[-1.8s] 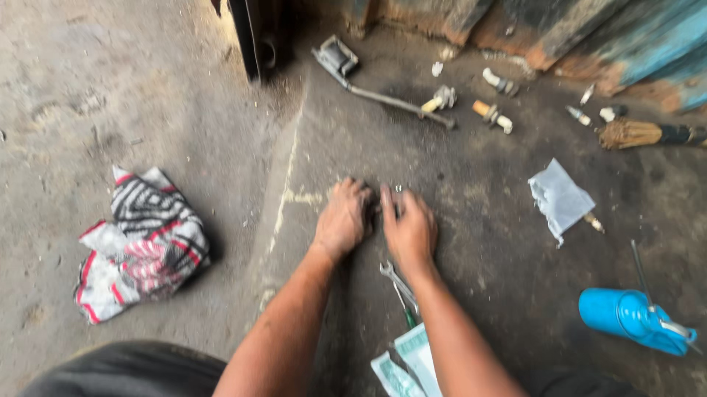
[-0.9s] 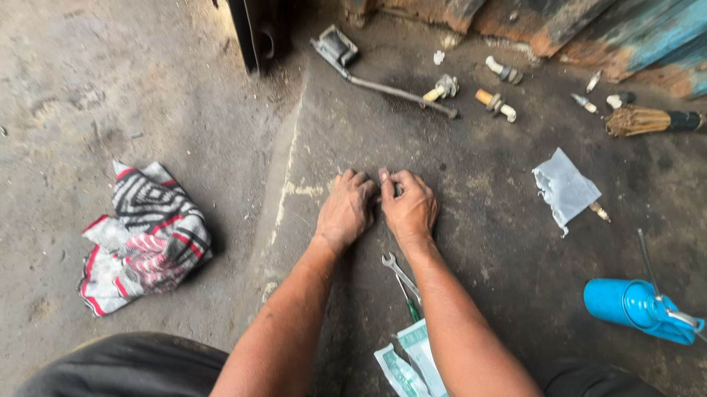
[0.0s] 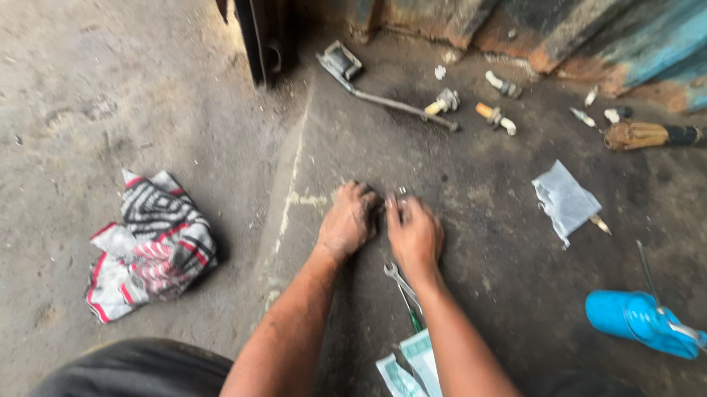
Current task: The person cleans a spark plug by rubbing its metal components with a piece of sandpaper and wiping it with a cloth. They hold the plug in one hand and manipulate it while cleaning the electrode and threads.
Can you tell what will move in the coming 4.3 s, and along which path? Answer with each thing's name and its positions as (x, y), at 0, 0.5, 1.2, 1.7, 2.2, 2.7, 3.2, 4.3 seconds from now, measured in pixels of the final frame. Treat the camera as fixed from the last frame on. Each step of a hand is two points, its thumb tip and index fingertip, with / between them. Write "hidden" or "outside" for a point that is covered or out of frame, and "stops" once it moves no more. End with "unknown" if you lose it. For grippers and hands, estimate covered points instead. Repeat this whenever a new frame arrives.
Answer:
folded reddish-brown sandpaper: (390, 200) (405, 195) (388, 192) (398, 185) (404, 191) (398, 192) (392, 178) (404, 200)
left hand: (374, 217)/(377, 201) (373, 210)/(374, 196) (373, 218)/(376, 204) (375, 206)/(375, 198) stops
right hand: (388, 192)/(399, 202) (403, 205)/(413, 214) (388, 193)/(398, 202) (400, 186)/(409, 194) (403, 188)/(406, 201) (393, 188)/(402, 197) (392, 175)/(402, 184) (404, 201)/(412, 207)

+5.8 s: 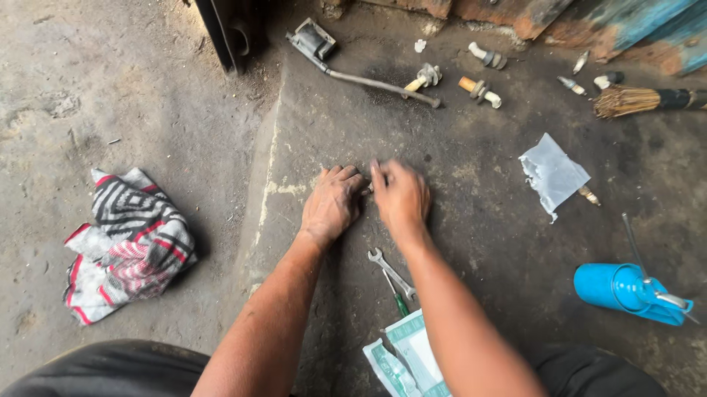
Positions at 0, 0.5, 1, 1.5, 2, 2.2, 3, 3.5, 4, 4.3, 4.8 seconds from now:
white spark plug: (371, 186) (375, 187) (375, 186) (372, 185) (371, 186) (372, 186) (368, 182) (373, 179) (421, 175) (419, 171) (423, 163)
folded reddish-brown sandpaper: (373, 168) (378, 192) (379, 183) (374, 166) (378, 183) (378, 177) (373, 173) (376, 187) (437, 160) (461, 167) (439, 164)
left hand: (354, 200)/(363, 185) (358, 196)/(362, 181) (366, 192)/(364, 181) (361, 194)/(362, 187) (360, 195)/(360, 184) (359, 201)/(363, 183) (357, 192)/(361, 181) (356, 191)/(359, 180) (413, 189)/(418, 179) (420, 198)/(417, 162) (416, 189)/(421, 160)
right hand: (373, 170)/(383, 176) (375, 183)/(386, 192) (381, 185)/(390, 190) (375, 167)/(383, 173) (376, 177)/(385, 183) (378, 180)/(387, 183) (375, 174)/(383, 179) (372, 181)/(380, 180) (437, 161)/(434, 156) (465, 163)/(468, 155) (442, 174)/(450, 165)

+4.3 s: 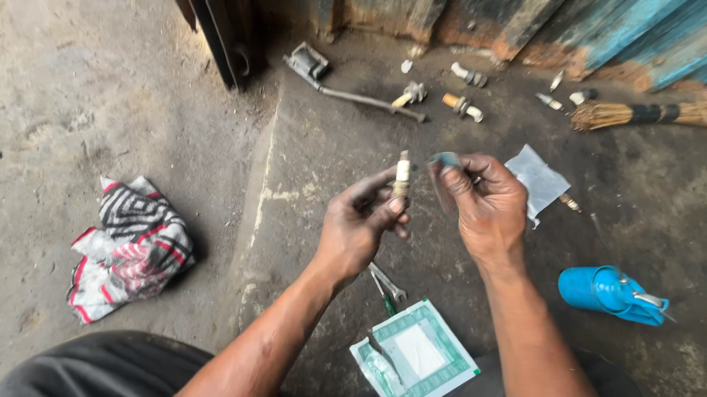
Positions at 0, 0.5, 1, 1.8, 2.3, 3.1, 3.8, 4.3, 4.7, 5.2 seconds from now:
white spark plug: (402, 179) (407, 171) (402, 163) (381, 173) (392, 172) (392, 184) (389, 174) (385, 171) (390, 168) (392, 177)
folded reddish-brown sandpaper: (442, 174) (422, 172) (413, 182) (399, 191) (414, 187) (410, 180) (400, 178) (402, 187) (401, 184) (404, 177)
left hand: (403, 204)/(401, 170) (401, 196)/(406, 169) (392, 187)/(403, 165) (393, 185)/(389, 161) (387, 176)/(385, 165) (380, 193)/(395, 174) (383, 176)/(383, 189) (382, 165)/(389, 168) (384, 162)/(381, 176) (387, 173)/(383, 195)
right hand: (445, 171)/(448, 163) (424, 181)/(432, 173) (418, 178)/(428, 171) (409, 176)/(408, 169) (421, 170)/(426, 163) (410, 175)/(416, 182) (408, 165)/(417, 163) (404, 177)/(406, 181) (406, 171)/(418, 172) (412, 165)/(422, 170)

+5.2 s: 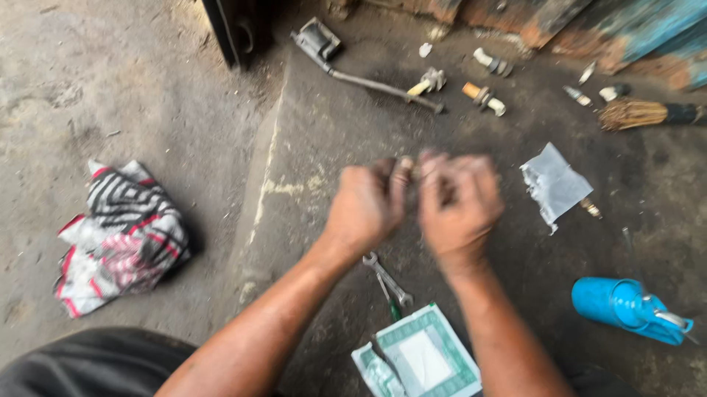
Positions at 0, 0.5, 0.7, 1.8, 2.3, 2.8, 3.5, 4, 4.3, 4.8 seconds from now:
white spark plug: (410, 170) (393, 152) (413, 163) (421, 165) (410, 156) (420, 177) (396, 138) (416, 164) (409, 143) (409, 143)
folded reddish-brown sandpaper: (424, 172) (425, 178) (424, 176) (433, 169) (424, 167) (427, 165) (443, 168) (426, 169) (410, 167) (454, 156)
left hand: (405, 166)/(398, 188) (380, 140)/(377, 170) (409, 154)/(397, 179) (414, 173)/(415, 149) (398, 169)/(394, 160) (395, 201)/(401, 181) (382, 148)/(384, 142) (407, 178)/(401, 179) (398, 142)/(399, 161) (430, 197)/(434, 185)
right hand: (434, 159)/(444, 165) (431, 167)/(440, 169) (432, 160)/(443, 163) (443, 155)/(450, 152) (422, 162)/(435, 151) (427, 159)/(435, 161) (452, 153)/(461, 152) (432, 154)/(444, 161) (424, 172)/(430, 174) (454, 147)/(469, 160)

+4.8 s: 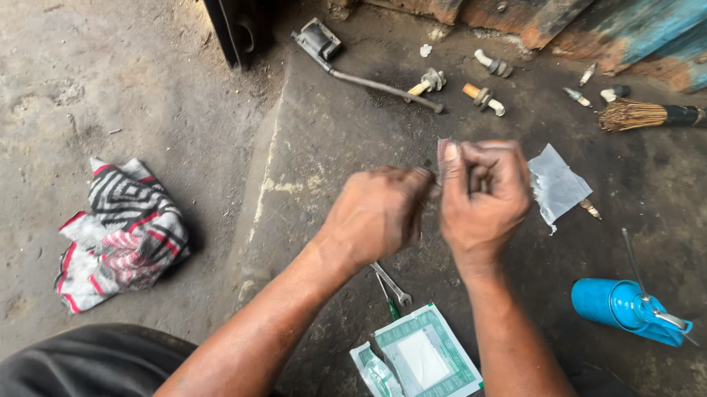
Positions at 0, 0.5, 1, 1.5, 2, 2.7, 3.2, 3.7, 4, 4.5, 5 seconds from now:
white spark plug: (399, 144) (398, 144) (398, 144) (399, 148) (401, 152) (400, 161) (380, 128) (412, 160) (411, 159) (440, 150) (404, 157)
folded reddish-brown sandpaper: (443, 157) (436, 156) (435, 173) (432, 158) (417, 174) (411, 164) (393, 186) (406, 184) (414, 183) (397, 169) (386, 182)
left hand: (420, 197)/(424, 185) (402, 218)/(424, 187) (379, 152)/(390, 136) (403, 205)/(416, 182) (388, 161)/(388, 152) (379, 184)/(389, 156) (369, 139)/(371, 150) (408, 178)/(403, 153) (413, 186)/(400, 135) (394, 171)/(390, 135) (382, 147)/(395, 137)
right hand: (443, 147)/(458, 160) (438, 143)/(453, 158) (446, 148)/(459, 155) (429, 147)/(442, 156) (422, 156)/(434, 156) (419, 162)/(425, 167) (393, 181)/(399, 164) (419, 161)/(409, 146) (432, 155)/(409, 150) (445, 150)/(428, 132) (412, 170)/(404, 147)

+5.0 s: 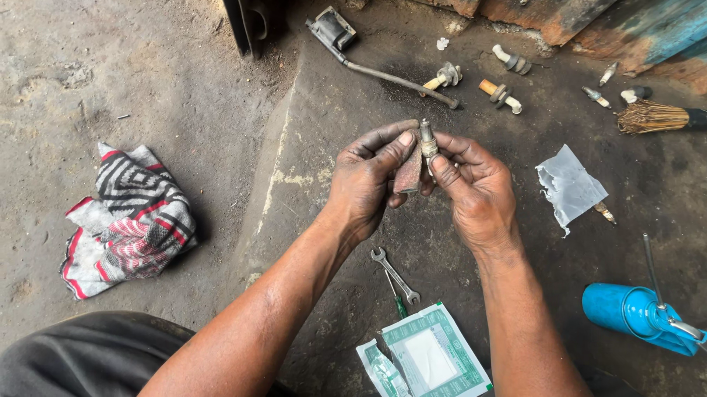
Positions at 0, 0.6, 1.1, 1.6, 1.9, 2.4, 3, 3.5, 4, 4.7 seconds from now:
white spark plug: (429, 147) (416, 154) (406, 159) (415, 148) (419, 146) (403, 155) (415, 149) (407, 155) (408, 151) (408, 169)
folded reddish-brown sandpaper: (409, 172) (398, 178) (388, 177) (397, 169) (405, 170) (398, 179) (399, 169) (393, 176) (394, 168) (393, 189)
left hand: (407, 135)/(420, 126) (397, 138)/(412, 136) (391, 136)/(408, 137) (392, 129)/(410, 131) (401, 134)/(416, 139) (394, 140)/(411, 138) (395, 133)/(411, 140) (392, 135)/(409, 133) (391, 134)/(405, 130) (391, 162)/(403, 163)
right hand: (436, 160)/(428, 136) (423, 160)/(418, 140) (422, 166)/(417, 143) (425, 155)/(418, 136) (431, 152)/(421, 136) (413, 164)/(408, 147) (423, 154)/(410, 135) (415, 161)/(407, 141) (417, 155)/(406, 140) (413, 183)/(401, 167)

